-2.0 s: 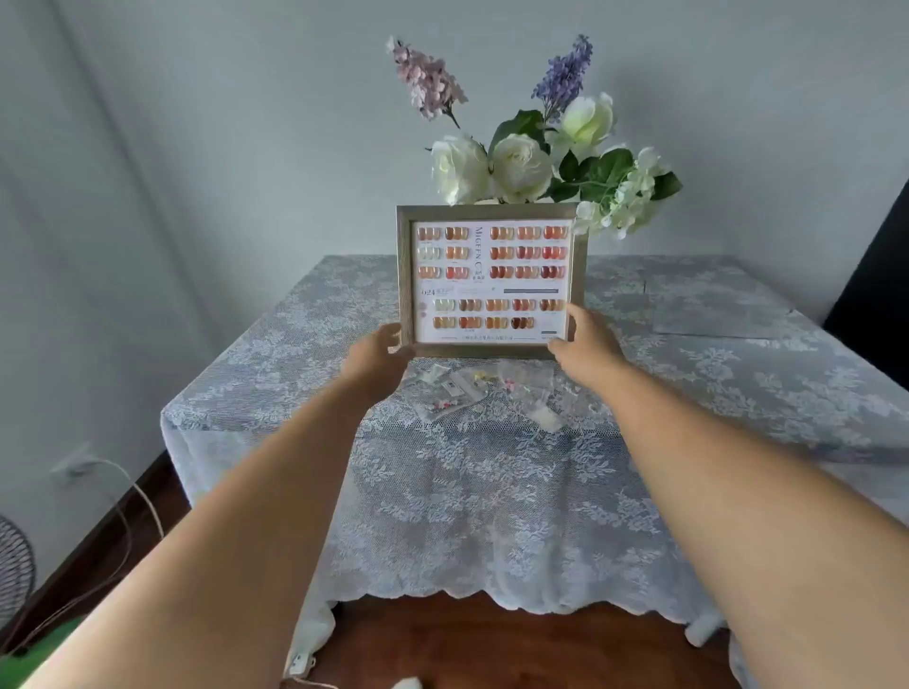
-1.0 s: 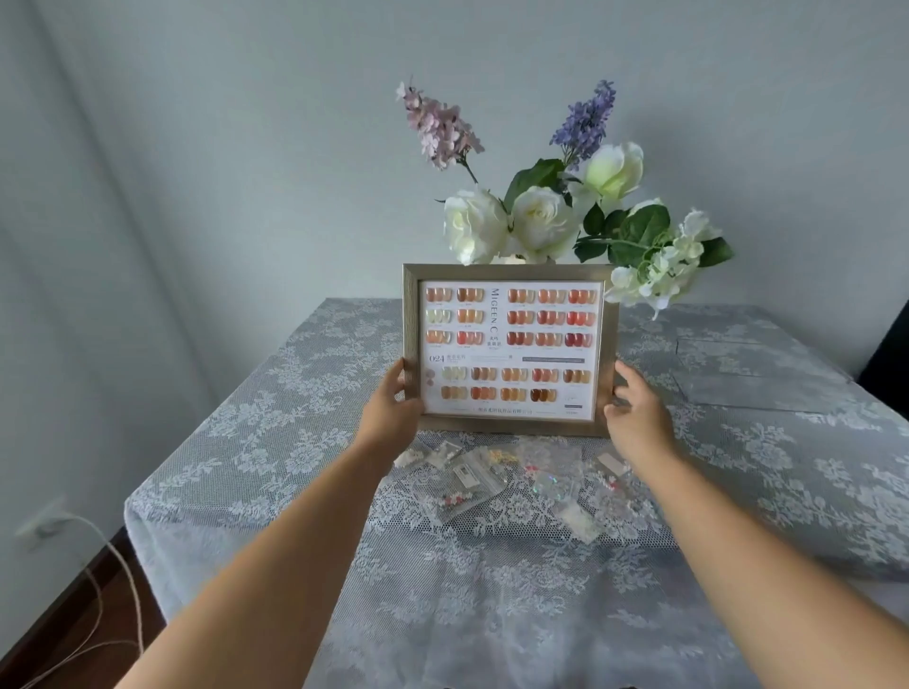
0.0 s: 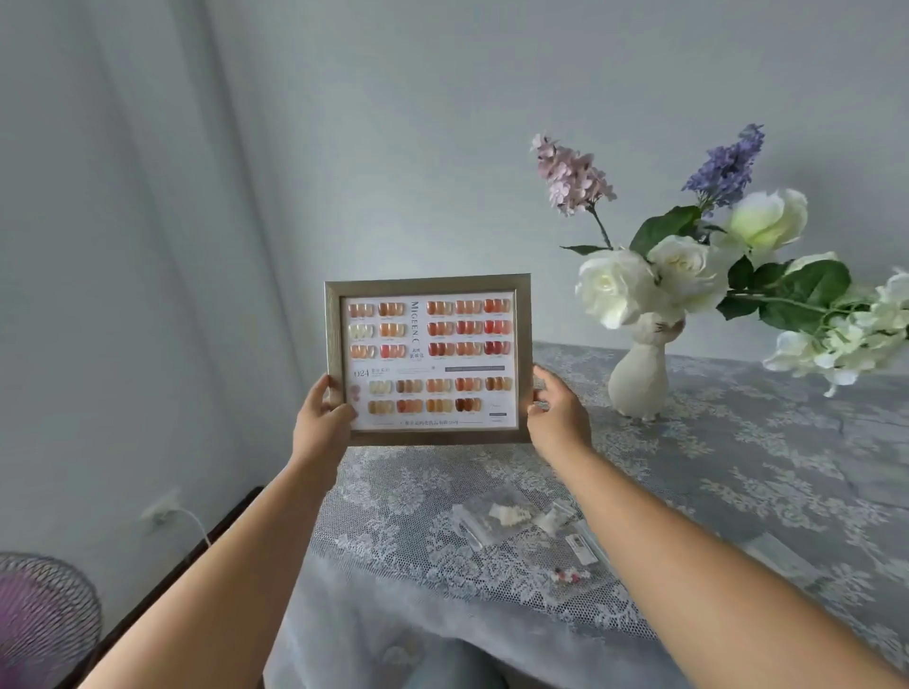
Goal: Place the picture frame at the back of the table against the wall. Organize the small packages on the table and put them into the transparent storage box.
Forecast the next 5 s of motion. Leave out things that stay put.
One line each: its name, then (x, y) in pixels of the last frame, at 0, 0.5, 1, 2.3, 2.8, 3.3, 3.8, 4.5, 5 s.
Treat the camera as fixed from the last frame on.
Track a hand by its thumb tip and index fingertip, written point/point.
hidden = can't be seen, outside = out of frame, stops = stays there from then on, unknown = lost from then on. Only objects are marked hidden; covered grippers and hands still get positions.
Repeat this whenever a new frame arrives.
gold picture frame with nail color chart: (430, 359) (451, 312) (476, 299) (500, 304) stops
clear packet with white pieces: (497, 520) (497, 520) (497, 520) (497, 520) (497, 520) (497, 520) (497, 520) (484, 513) (519, 475)
clear packet with red and white beads: (571, 568) (571, 568) (571, 568) (571, 568) (571, 568) (571, 568) (571, 568) (581, 555) (596, 540)
left hand: (350, 415)/(346, 375) (388, 355)/(383, 329) (419, 329)/(420, 320) (447, 327)/(448, 323) (453, 334)/(451, 328) (481, 375)/(471, 343) (517, 485)/(514, 449) (501, 520)/(486, 460) (511, 478)/(514, 460)
right hand: (535, 409)/(534, 363) (537, 350)/(534, 317) (543, 337)/(547, 309) (562, 348)/(567, 322) (563, 350)/(571, 325) (549, 366)/(562, 347) (583, 458)/(568, 431) (582, 577)/(559, 516) (603, 529)/(593, 497)

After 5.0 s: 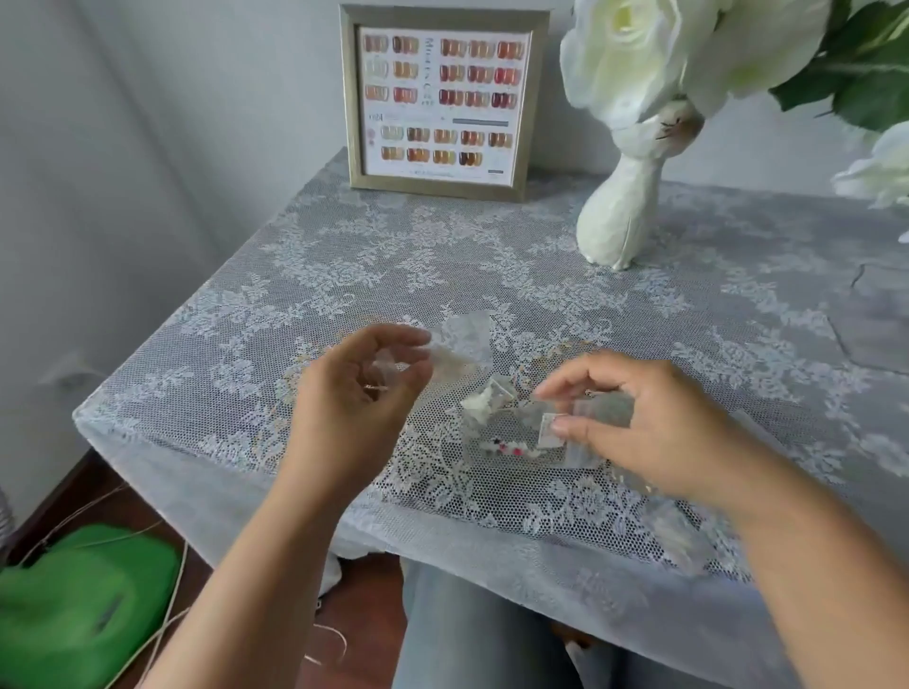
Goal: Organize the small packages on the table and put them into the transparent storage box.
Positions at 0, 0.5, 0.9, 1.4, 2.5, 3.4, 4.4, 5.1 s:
clear packet with white pieces: (445, 355) (675, 349) outside outside hidden hidden hidden hidden
clear packet with red and white beads: (537, 438) (808, 409) outside outside hidden hidden hidden hidden
clear packet with pink pieces: (628, 427) (628, 427) (628, 427) (628, 427) (628, 427) (630, 424) outside hidden
clear packet with white label: hidden (741, 451) (741, 451) (741, 451) (741, 451) (768, 424) outside hidden
left hand: (428, 365)/(430, 343) (679, 346)/(703, 335) outside outside (717, 464)/(670, 405) (662, 409)/(668, 359) outside (904, 305)/(876, 256)
right hand: (547, 431)/(537, 393) (876, 404)/(868, 385) outside outside (815, 435)/(784, 383) (792, 440)/(784, 390) outside outside

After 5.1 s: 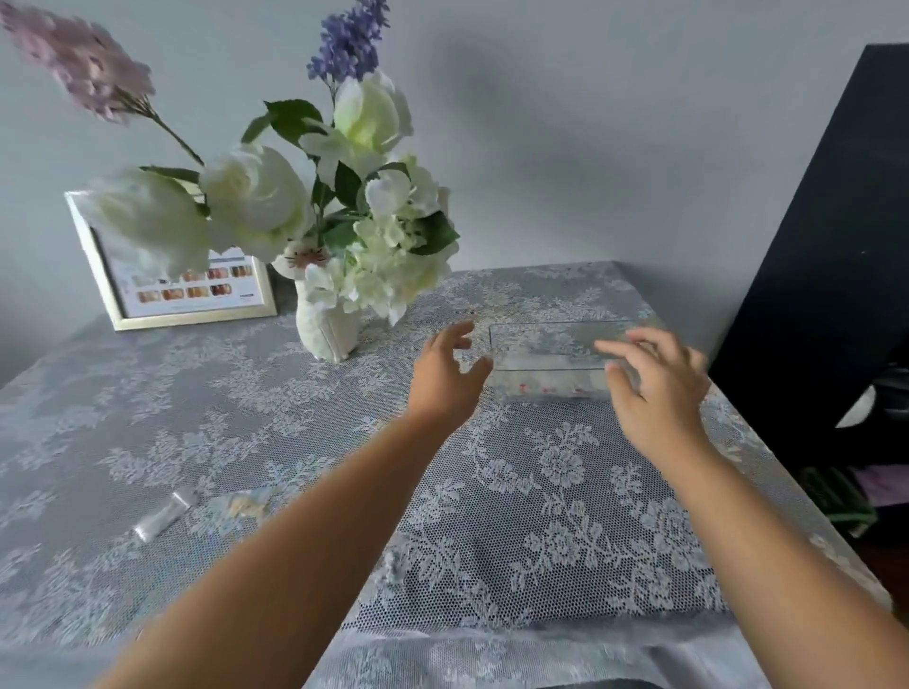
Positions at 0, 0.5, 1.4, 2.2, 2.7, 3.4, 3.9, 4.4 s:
small packet with cream pieces: (294, 601) (294, 601) (294, 597) (503, 374) hidden hidden hidden hidden
clear packet with silver charms: (377, 566) (377, 566) (385, 550) (600, 340) hidden hidden hidden hidden
small packet with orange pieces: (246, 506) (246, 506) (246, 506) (246, 506) (246, 506) (251, 505) (255, 505) (219, 512)
left hand: (491, 355)/(473, 322) (285, 519)/(287, 482) (295, 608)/(292, 564) (518, 365)/(516, 364) (535, 338)/(533, 329) (351, 416)/(352, 399) (242, 523)/(251, 485) (205, 517)/(192, 517)
right hand: (612, 366)/(600, 347) (420, 498)/(408, 467) (366, 568)/(387, 561) (609, 334)/(600, 324) (624, 333)/(615, 327) (483, 449)/(477, 421) (285, 548)/(303, 499) (271, 571)/(293, 528)

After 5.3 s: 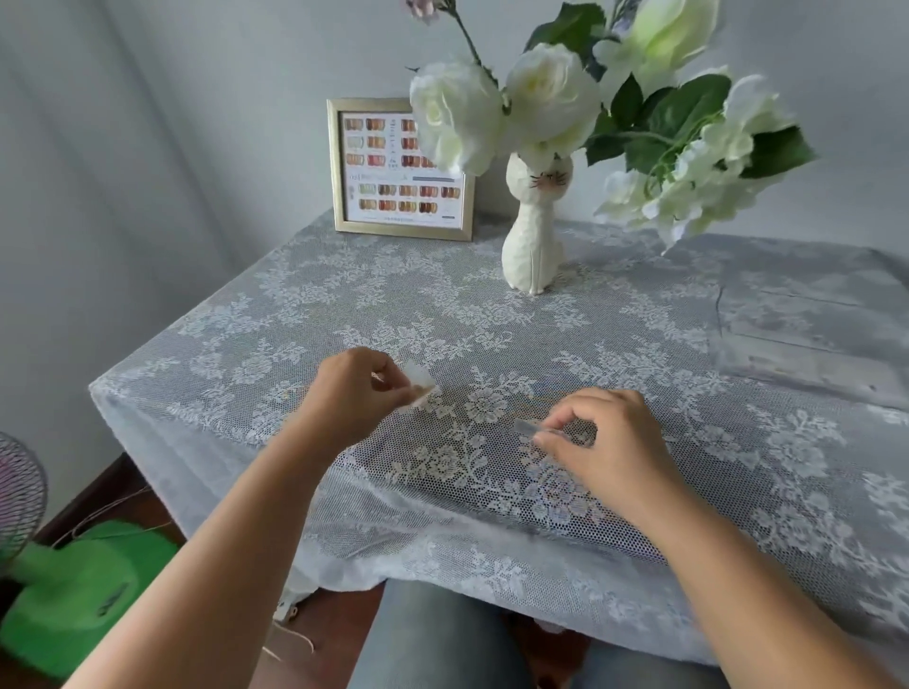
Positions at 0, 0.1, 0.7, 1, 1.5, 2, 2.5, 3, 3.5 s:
small packet with orange pieces: (418, 386) (439, 368) (750, 352) (834, 331) hidden hidden hidden hidden hidden
tiny clear packet: (537, 428) (549, 424) (861, 325) (874, 341) hidden hidden hidden hidden hidden
left hand: (422, 396)/(405, 396) (448, 381)/(426, 380) (748, 356)/(734, 349) (829, 332)/(814, 325) (819, 320)/(807, 303) (670, 326)/(679, 316) (513, 337)/(508, 323) (502, 345)/(507, 314) (502, 348)/(507, 314)
right hand: (531, 441)/(540, 432) (555, 433)/(561, 425) (877, 325)/(867, 319) (884, 336)/(872, 330) outside (898, 339)/(871, 337) (625, 333)/(613, 323) (569, 342)/(565, 324) (569, 343)/(563, 325)

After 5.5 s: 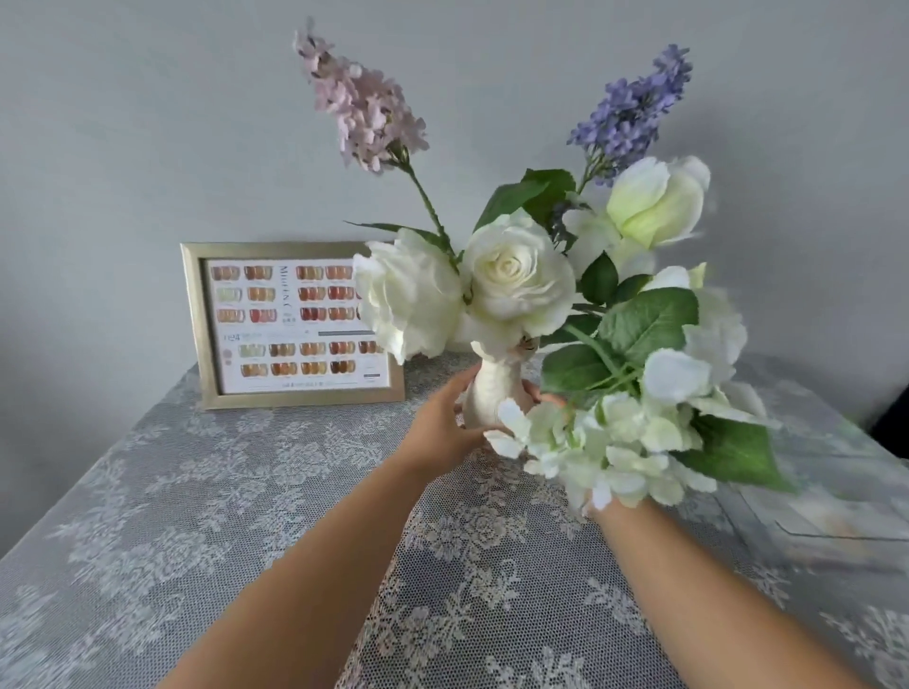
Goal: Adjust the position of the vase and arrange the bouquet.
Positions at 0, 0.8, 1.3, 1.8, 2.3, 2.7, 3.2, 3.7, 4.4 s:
white cat-shaped vase with bouquet: (496, 391) (487, 344) (489, 332) (499, 334) stops
white rose: (409, 294) (435, 271) (450, 273) (434, 271) (444, 249) (449, 182) (467, 132) (496, 154) (494, 134)
white hydrangea sprig: (618, 440) (635, 373) (640, 362) (605, 373) (589, 298) (639, 125) (567, 89) (556, 122) (573, 125)
white rose with green leaf: (713, 330) (640, 265) (647, 253) (635, 253) stops
purple lilac sprig: (629, 114) (587, 112) (587, 104) (648, 79) stops
left hand: (502, 436)/(481, 372) (502, 385)/(472, 327) (504, 374)/(471, 318) (492, 380)/(450, 319) (490, 280)/(443, 239) (480, 207)/(444, 189) (487, 152)/(440, 126) (497, 185)/(476, 192) (552, 282)/(519, 206)

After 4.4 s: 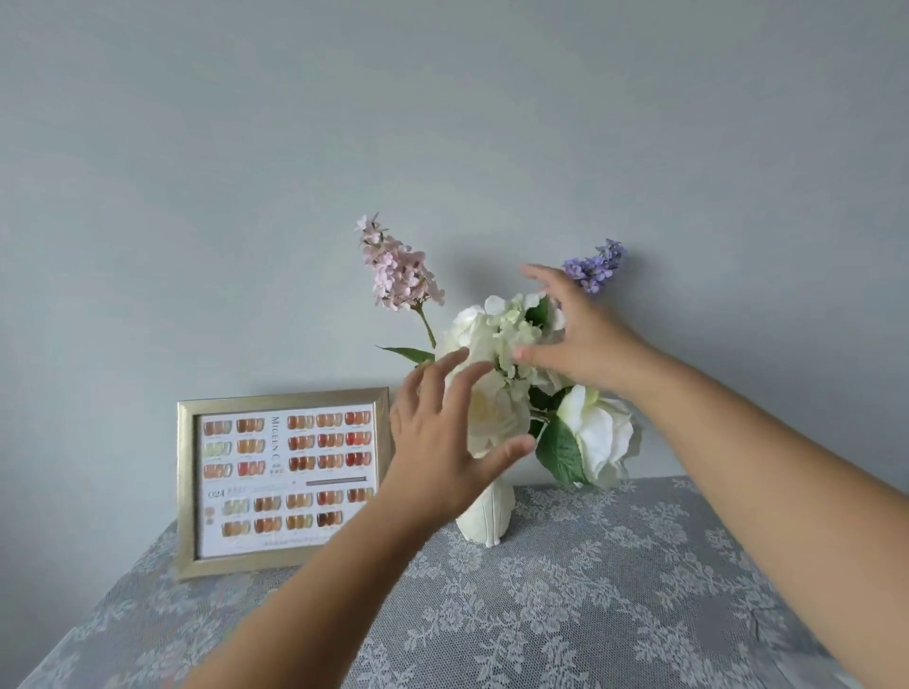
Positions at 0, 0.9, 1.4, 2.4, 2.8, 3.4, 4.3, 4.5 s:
white rose with green leaf: (596, 433) (596, 433) (602, 430) (508, 412) (528, 417) stops
purple lilac sprig: (592, 267) (592, 267) (592, 267) (592, 267) (592, 267) (592, 267) (540, 247) (506, 228)
left hand: (531, 441)/(494, 367) (467, 418)/(461, 353) (474, 402)/(498, 367) (451, 387)/(454, 356) (460, 372)/(444, 335) (480, 361)/(470, 330) (502, 377)/(494, 337) (508, 379)/(501, 338)
right hand: (512, 355)/(521, 269) (586, 409)/(586, 341) (560, 460)/(611, 407) (504, 416)/(503, 396) (556, 356)/(570, 337) (505, 360)/(520, 345) (528, 316)/(533, 313) (514, 292)/(518, 286)

